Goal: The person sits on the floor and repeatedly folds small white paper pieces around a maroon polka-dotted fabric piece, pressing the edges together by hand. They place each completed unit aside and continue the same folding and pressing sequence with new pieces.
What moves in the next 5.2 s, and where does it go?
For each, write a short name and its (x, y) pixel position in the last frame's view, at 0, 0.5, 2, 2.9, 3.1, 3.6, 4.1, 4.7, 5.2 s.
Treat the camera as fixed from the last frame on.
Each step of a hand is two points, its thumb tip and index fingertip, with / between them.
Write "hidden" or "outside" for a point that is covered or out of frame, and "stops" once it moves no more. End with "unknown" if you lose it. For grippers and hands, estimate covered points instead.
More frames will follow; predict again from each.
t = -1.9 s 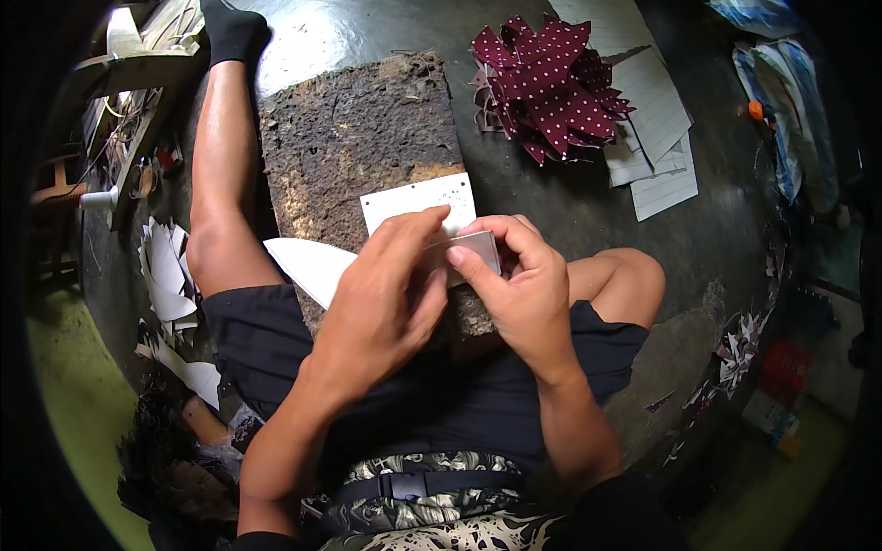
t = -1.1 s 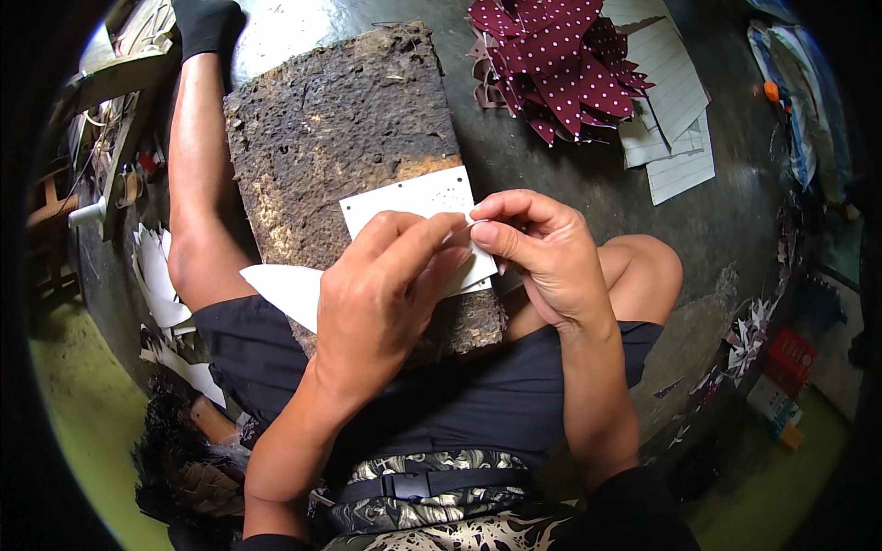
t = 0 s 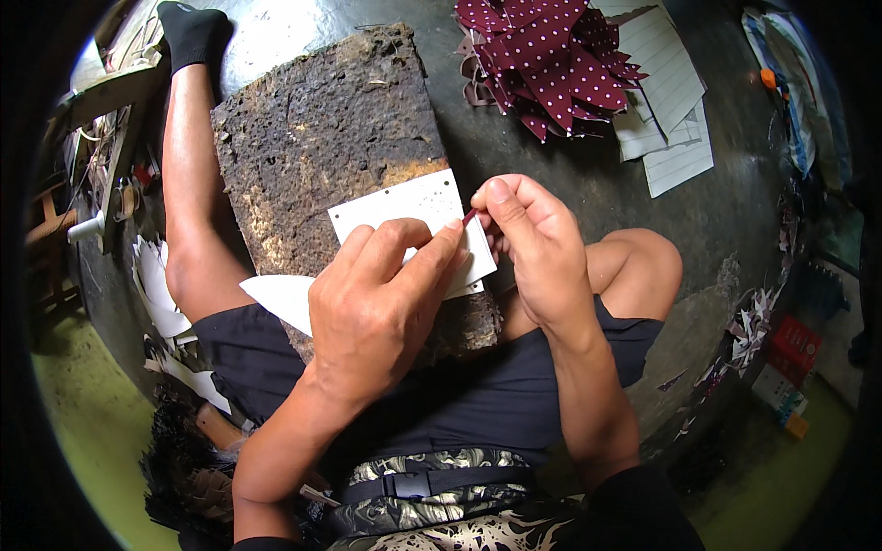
white-backed maroon polka-dot fabric piece: (296, 299) (465, 266) (461, 293) (477, 287) (478, 286) (485, 279) (486, 270) (488, 264) (480, 270)
left hand: (450, 261)/(457, 226) (444, 267)/(449, 237) (440, 274)/(447, 250) (442, 276)/(448, 249) (441, 277)/(448, 247) (446, 277)/(451, 245) (447, 273)/(453, 242) stops
right hand: (480, 189)/(466, 205) (470, 194)/(461, 216) (471, 167)/(469, 186) (471, 218)/(531, 152) (472, 216)/(525, 157) (479, 209)/(528, 164) (483, 208)/(524, 174) (497, 203)/(512, 189) (468, 224)/(472, 230)

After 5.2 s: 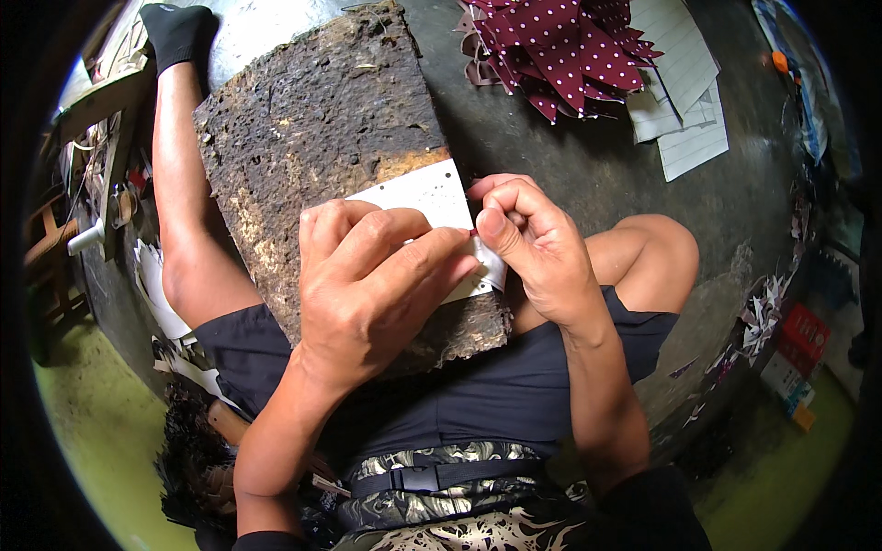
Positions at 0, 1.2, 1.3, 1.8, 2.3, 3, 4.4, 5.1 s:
white-backed maroon polka-dot fabric piece: (488, 266) (497, 269) (502, 268) (502, 260) (584, 245) (482, 306) (480, 285) (486, 261)
left hand: (457, 266)/(455, 238) (432, 263)/(441, 223) (435, 263)/(443, 233) (448, 257)/(462, 233) (553, 358)/(539, 297) (460, 272)/(446, 241) (454, 265)/(455, 235) (447, 273)/(455, 244)
right hand: (474, 216)/(478, 221) (485, 215)/(489, 231) (486, 214)/(491, 230) (494, 206)/(494, 227) (636, 230)/(637, 209) (461, 242)/(463, 231) (467, 197)/(474, 210) (474, 180)/(475, 201)

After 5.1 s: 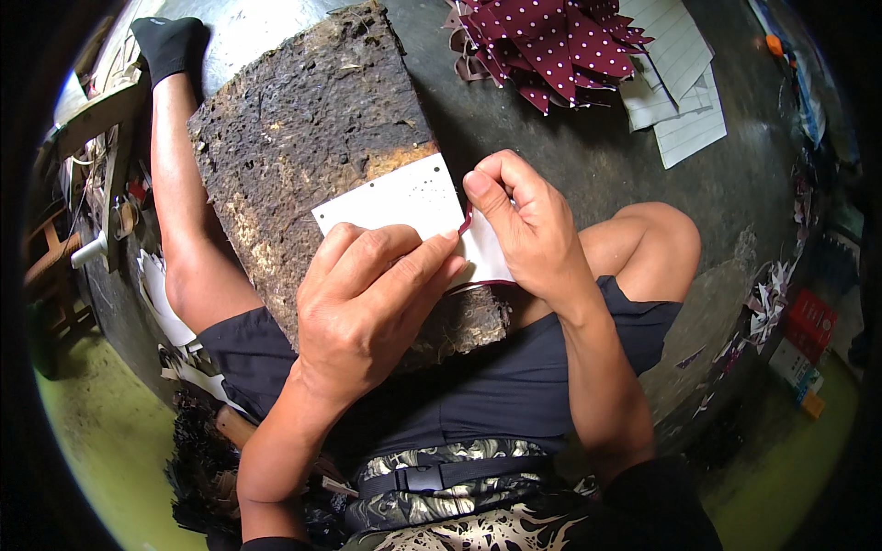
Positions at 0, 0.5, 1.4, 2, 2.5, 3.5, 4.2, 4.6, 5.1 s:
white-backed maroon polka-dot fabric piece: (482, 255) (483, 239) (488, 228) (591, 177) (647, 52) hidden hidden hidden hidden
white-backed maroon polka-dot fabric piece: hidden hidden hidden hidden hidden (157, 273) (442, 281) (459, 270) (466, 268)
left hand: (443, 268)/(448, 239) (444, 269)/(450, 239) (442, 270)/(447, 240) (455, 265)/(474, 229) (448, 264)/(459, 239) (164, 282)/(163, 289) (411, 299)/(403, 272) (445, 252)/(446, 223) (448, 258)/(449, 229)
right hand: (467, 174)/(470, 195) (469, 165)/(476, 182) (497, 149)/(504, 162) (619, 110)/(619, 124) (550, 25)/(574, 17) (588, 188)/(589, 168) (469, 255)/(465, 226) (471, 223)/(465, 212) (465, 201)/(464, 208)

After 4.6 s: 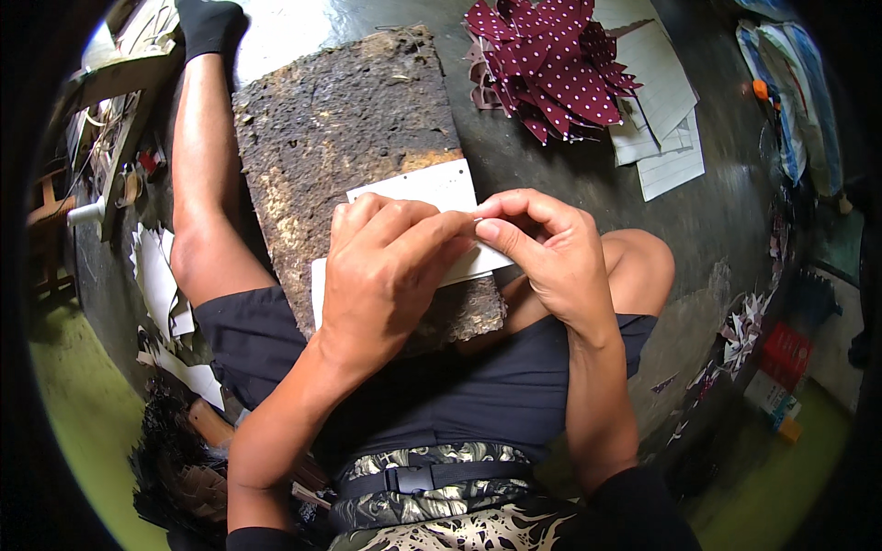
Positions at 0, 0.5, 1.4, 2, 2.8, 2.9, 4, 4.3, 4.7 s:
white-backed maroon polka-dot fabric piece: (466, 264) (472, 264) (470, 264) (445, 314) (472, 296) (474, 296) (512, 270) (341, 377) (445, 278)
left hand: (455, 248)/(460, 220) (456, 254)/(462, 226) (457, 260)/(462, 233) (453, 264)/(464, 236) (446, 268)/(460, 235) (444, 266)/(463, 234) (447, 280)/(431, 227) (367, 277)/(317, 92) (496, 168)/(459, 67)
right hand: (479, 224)/(474, 216) (476, 206)/(472, 213) (478, 195)/(479, 212) (491, 176)/(490, 198) (492, 179)/(498, 192) (493, 178)/(500, 191) (578, 235)/(567, 221) (443, 406)/(426, 333) (444, 268)/(455, 226)

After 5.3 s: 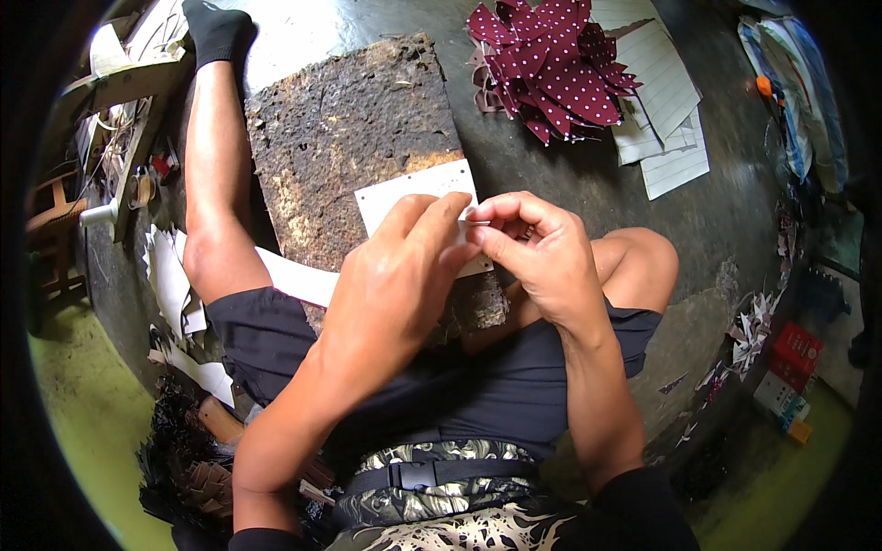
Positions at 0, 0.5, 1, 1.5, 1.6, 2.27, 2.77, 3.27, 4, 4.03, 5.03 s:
white-backed maroon polka-dot fabric piece: (317, 285) (440, 296) (445, 294) (448, 290) (449, 290) (453, 285) (467, 271) (468, 271) (469, 275) (469, 276) (479, 273)
left hand: (461, 256)/(462, 201) (457, 242)/(466, 215) (456, 250)/(470, 218) (461, 245)/(468, 218) (460, 245)/(466, 220) (465, 241)/(463, 220) (461, 243)/(461, 221) (461, 243)/(456, 223) (457, 248)/(452, 229) (456, 249)/(451, 229) (455, 252)/(459, 231)
right hand: (472, 227)/(468, 213) (481, 212)/(472, 205) (481, 201)/(472, 213) (486, 194)/(474, 211) (478, 197)/(469, 214) (479, 192)/(469, 209) (490, 188)/(478, 207) (483, 195)/(475, 212) (481, 197)/(477, 213) (481, 197)/(477, 213) (484, 192)/(488, 206)

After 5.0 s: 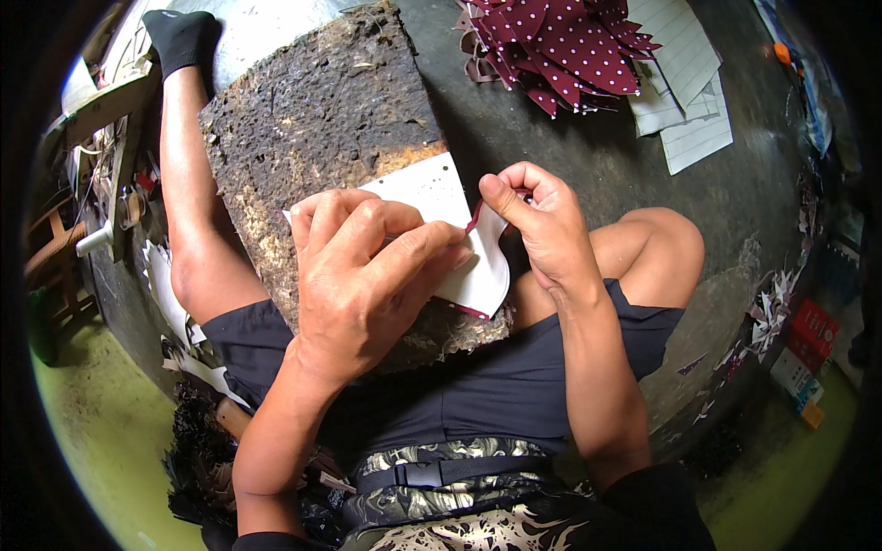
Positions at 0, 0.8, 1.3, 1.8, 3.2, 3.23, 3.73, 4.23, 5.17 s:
white-backed maroon polka-dot fabric piece: (478, 275) (505, 244) (505, 238) (512, 208) (526, 203) (538, 182) (653, 285) (517, 216) (493, 245)
left hand: (448, 257)/(449, 236) (454, 259)/(449, 237) (447, 261)/(447, 239) (446, 267)/(451, 243) (443, 267)/(452, 239) (442, 267)/(451, 239) (376, 220)/(373, 183) (435, 262)/(435, 235) (456, 257)/(462, 226)
right hand: (481, 178)/(488, 193) (541, 153)/(537, 149) (476, 208)/(545, 138) (475, 196)/(528, 130) (507, 177)/(545, 136) (509, 177)/(547, 136) (683, 250)/(716, 142) (548, 159)/(580, 125) (485, 206)/(493, 220)

